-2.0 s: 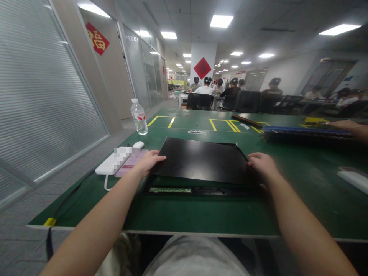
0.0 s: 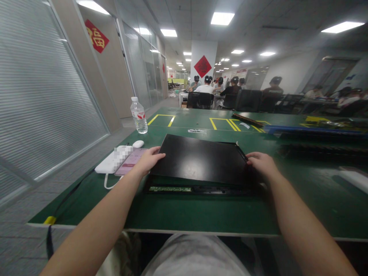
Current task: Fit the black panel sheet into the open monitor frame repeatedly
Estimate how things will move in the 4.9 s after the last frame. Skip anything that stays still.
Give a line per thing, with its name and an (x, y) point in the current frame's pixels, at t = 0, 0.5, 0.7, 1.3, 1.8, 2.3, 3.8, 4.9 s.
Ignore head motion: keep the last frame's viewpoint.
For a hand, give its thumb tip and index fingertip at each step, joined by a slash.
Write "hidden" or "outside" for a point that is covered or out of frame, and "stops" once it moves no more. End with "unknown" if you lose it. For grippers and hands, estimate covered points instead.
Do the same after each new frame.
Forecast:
left hand: (166, 155)/(166, 149) (166, 158)/(164, 159) (166, 160)/(163, 161) (166, 162)/(163, 164) (167, 162)/(164, 162) (170, 179)/(175, 161) (165, 183)/(175, 165) (157, 164)/(168, 156)
right hand: (251, 160)/(246, 157) (251, 160)/(246, 158) (251, 160)/(246, 158) (251, 160)/(246, 158) (251, 160)/(246, 158) (243, 162)/(237, 155) (240, 165)/(234, 160) (249, 167)/(243, 163)

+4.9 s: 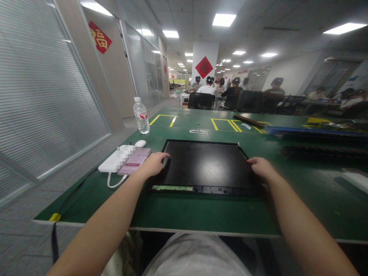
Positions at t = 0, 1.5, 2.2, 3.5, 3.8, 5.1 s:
black panel sheet: (203, 163) (203, 163) (203, 160) (202, 160) (202, 161) (209, 149)
left hand: (159, 164)/(170, 156) (158, 163)/(167, 155) (163, 157)/(161, 147) (165, 156)/(168, 150) (165, 155)/(164, 154) (158, 142)/(157, 140)
right hand: (250, 168)/(244, 164) (249, 168)/(245, 164) (252, 168)/(247, 164) (250, 168)/(246, 164) (253, 168)/(246, 163) (259, 146)/(248, 146)

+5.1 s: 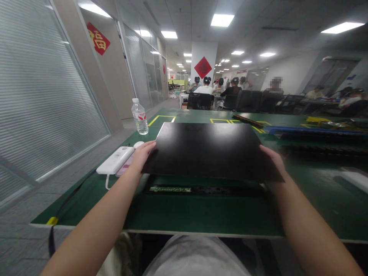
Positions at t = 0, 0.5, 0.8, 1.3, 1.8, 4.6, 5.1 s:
black panel sheet: (208, 150) (230, 144) (256, 140) (274, 147) (272, 149) (213, 153) (199, 154)
left hand: (157, 143)/(156, 141) (164, 152)/(165, 148) (157, 162)/(166, 153) (155, 165)/(167, 155) (155, 165)/(167, 157) (164, 150)/(166, 147) (158, 149)/(159, 142)
right hand: (258, 146)/(247, 146) (271, 149)/(272, 148) (276, 148)/(278, 146) (277, 152)/(285, 153) (270, 154)/(278, 153) (263, 149)/(263, 147) (245, 158)/(238, 158)

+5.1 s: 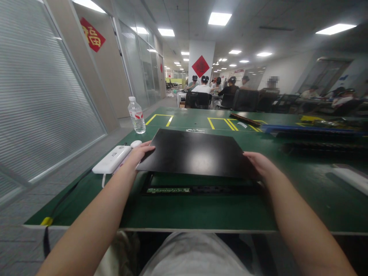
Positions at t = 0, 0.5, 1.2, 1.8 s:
left hand: (156, 148)/(156, 141) (156, 148)/(156, 142) (162, 151)/(156, 142) (163, 157)/(157, 146)
right hand: (242, 156)/(236, 156) (246, 155)/(243, 152) (246, 156)/(247, 152) (241, 158)/(242, 153)

